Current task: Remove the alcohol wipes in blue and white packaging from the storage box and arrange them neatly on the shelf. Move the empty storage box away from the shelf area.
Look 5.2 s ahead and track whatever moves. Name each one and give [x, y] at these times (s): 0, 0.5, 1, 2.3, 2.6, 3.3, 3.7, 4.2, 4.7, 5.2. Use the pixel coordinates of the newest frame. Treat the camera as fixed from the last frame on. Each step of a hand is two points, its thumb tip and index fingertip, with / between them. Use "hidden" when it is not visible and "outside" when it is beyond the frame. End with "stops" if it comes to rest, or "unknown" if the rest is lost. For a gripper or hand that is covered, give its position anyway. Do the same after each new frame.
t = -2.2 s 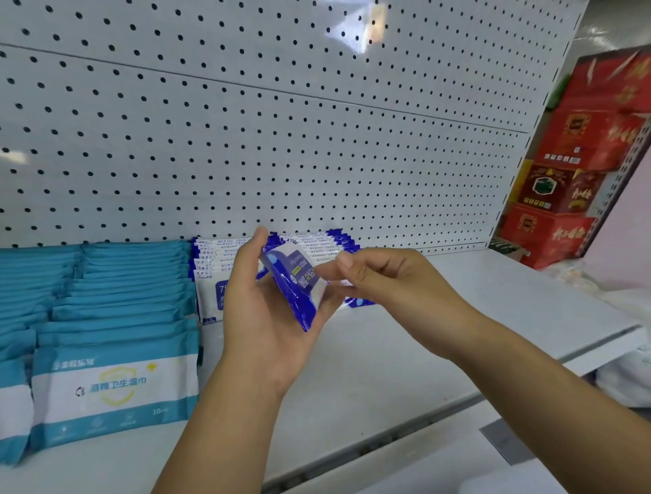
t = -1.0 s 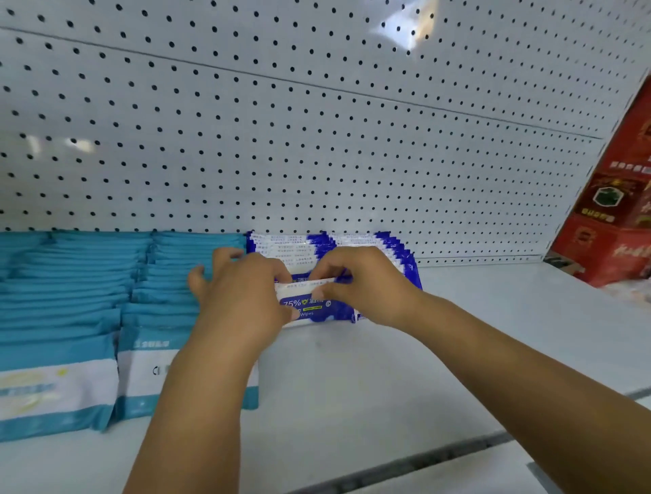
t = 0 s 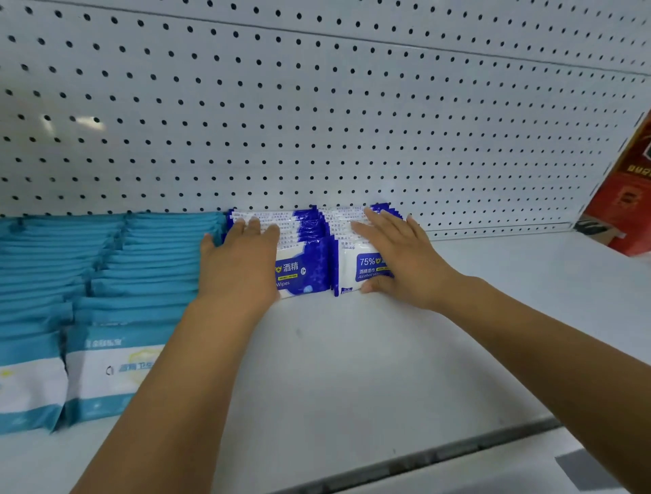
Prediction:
blue and white alcohol wipes pack: [294, 270] [293, 269] [274, 276] [274, 276] [274, 276] [274, 276] [274, 276] hidden hidden hidden
left hand: [279, 284]/[273, 219] [284, 289]/[283, 216] [253, 289]/[234, 210] outside outside [155, 422]/[161, 265] outside outside/[613, 464] outside unknown
right hand: [357, 285]/[356, 219] [357, 286]/[357, 219] [328, 296]/[336, 213] [10, 432]/[54, 276] outside/[20, 276] [319, 401]/[357, 241] outside outside outside unknown

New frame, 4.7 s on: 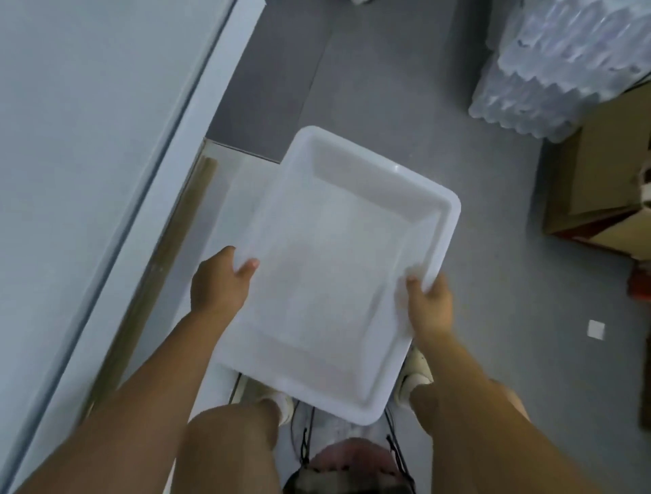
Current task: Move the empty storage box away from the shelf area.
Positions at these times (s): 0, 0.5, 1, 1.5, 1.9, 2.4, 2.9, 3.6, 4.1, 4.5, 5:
white plastic storage box: [334, 273] outside hidden hidden hidden hidden hidden hidden hidden hidden hidden
left hand: [256, 257]/[232, 258] [489, 141]/[442, 171] unknown
right hand: [410, 277]/[416, 276] outside unknown

